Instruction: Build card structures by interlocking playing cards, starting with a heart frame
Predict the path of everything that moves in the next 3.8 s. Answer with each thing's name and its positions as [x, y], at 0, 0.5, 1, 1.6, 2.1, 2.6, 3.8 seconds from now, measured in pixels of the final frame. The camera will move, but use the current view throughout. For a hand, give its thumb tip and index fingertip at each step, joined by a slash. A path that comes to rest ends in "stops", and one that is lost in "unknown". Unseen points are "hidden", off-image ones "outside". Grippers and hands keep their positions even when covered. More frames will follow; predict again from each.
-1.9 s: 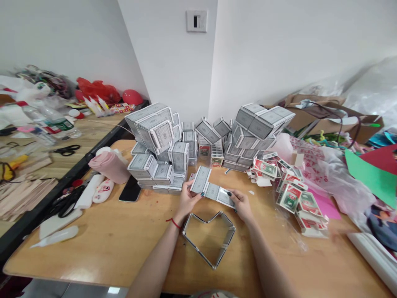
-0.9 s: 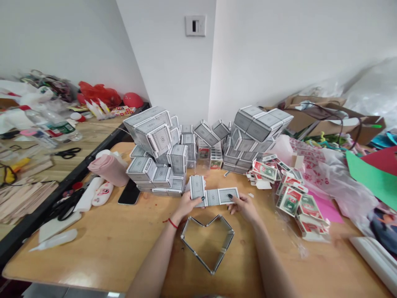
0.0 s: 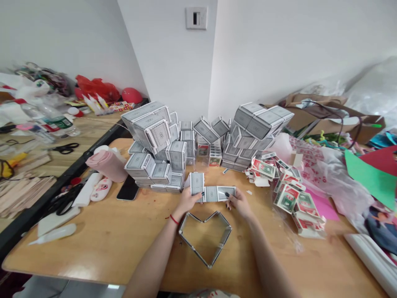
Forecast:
left hand: [204, 195]/[204, 188] [202, 194]/[203, 187] [204, 193]/[204, 184] [204, 194]/[204, 185] [203, 189]/[203, 184] [205, 193]/[195, 180] [207, 195]/[200, 181]
right hand: [227, 195]/[229, 195] [225, 194]/[227, 195] [222, 194]/[225, 195] [219, 194]/[221, 196] [214, 194]/[218, 194] stops

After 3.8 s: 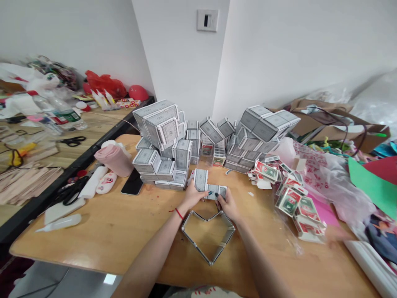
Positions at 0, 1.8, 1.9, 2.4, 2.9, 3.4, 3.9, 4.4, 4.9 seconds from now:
interlocked playing card piece: [206, 185] [206, 186] [206, 186] [207, 185] [207, 186] [206, 185] [205, 185] [205, 184] [207, 196]

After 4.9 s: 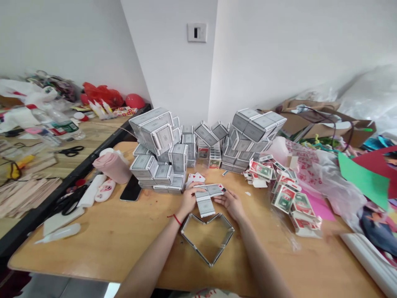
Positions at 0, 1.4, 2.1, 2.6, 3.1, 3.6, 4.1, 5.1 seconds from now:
interlocked playing card piece: [205, 198] [201, 197] [201, 197] [201, 197] [205, 192] [213, 201] [211, 198] [215, 189]
right hand: [225, 190]/[221, 191] [217, 197]/[219, 196] [219, 200]/[217, 196] [217, 199]/[217, 196] [220, 186]/[219, 189] [214, 184]/[215, 186] [212, 185]/[212, 183] [236, 181]/[221, 180]

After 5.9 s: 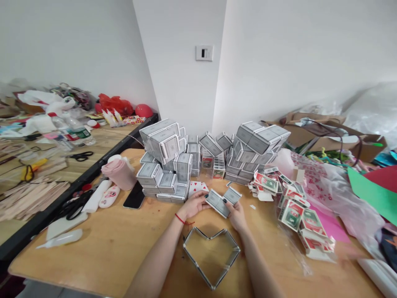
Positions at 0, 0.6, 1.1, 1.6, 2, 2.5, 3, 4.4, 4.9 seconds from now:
interlocked playing card piece: [221, 201] [223, 206] [223, 207] [224, 207] [222, 207] [223, 207] [229, 202] [204, 191] [206, 192]
red hearts playing card: [199, 188] [199, 188] [199, 188] [199, 188] [199, 188] [199, 188] [203, 190] [231, 197] [235, 194]
left hand: [207, 199]/[208, 196] [211, 206]/[209, 204] [212, 201]/[208, 205] [210, 201]/[210, 205] [210, 203]/[210, 206] [210, 202]/[211, 207] [202, 204]/[204, 193] [200, 199]/[200, 196] [200, 198]/[201, 197]
right hand: [225, 201]/[225, 196] [227, 205]/[226, 198] [225, 205]/[225, 200] [222, 205]/[226, 199] [219, 205]/[223, 201] [220, 206]/[224, 201] [233, 204]/[234, 199] [233, 197]/[236, 194] [235, 197]/[235, 196]

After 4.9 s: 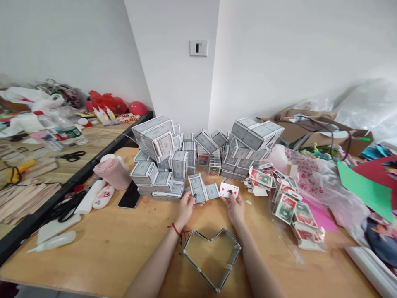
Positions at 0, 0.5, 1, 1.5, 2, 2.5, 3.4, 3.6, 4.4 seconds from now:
red hearts playing card: [229, 190] [224, 193] [223, 197] [223, 198] [222, 198] stops
left hand: [196, 196]/[197, 194] [199, 197]/[197, 192] [201, 199]/[197, 191] [202, 199]/[198, 191] [202, 199]/[198, 192] [202, 201]/[199, 193] [205, 202]/[199, 192] stops
right hand: [230, 193]/[231, 192] [226, 195]/[225, 194] [224, 199]/[226, 204] [224, 200]/[227, 204] [223, 200]/[226, 205] [220, 200]/[223, 206] [217, 200]/[218, 206] stops

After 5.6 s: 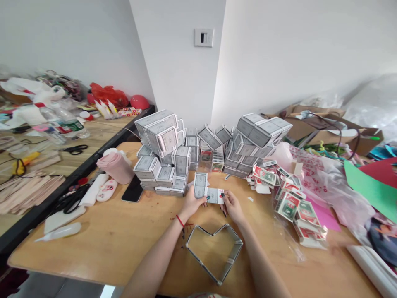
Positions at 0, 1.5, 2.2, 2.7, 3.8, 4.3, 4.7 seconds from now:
interlocked playing card piece: [205, 189] [205, 189] [205, 186] [205, 187] [204, 189] [203, 189] [220, 184]
right hand: [223, 195]/[222, 198] [220, 196]/[218, 200] [224, 190]/[213, 198] [218, 191]/[212, 199] [215, 192]/[214, 199] [213, 195]/[214, 198] [228, 195]/[226, 196]

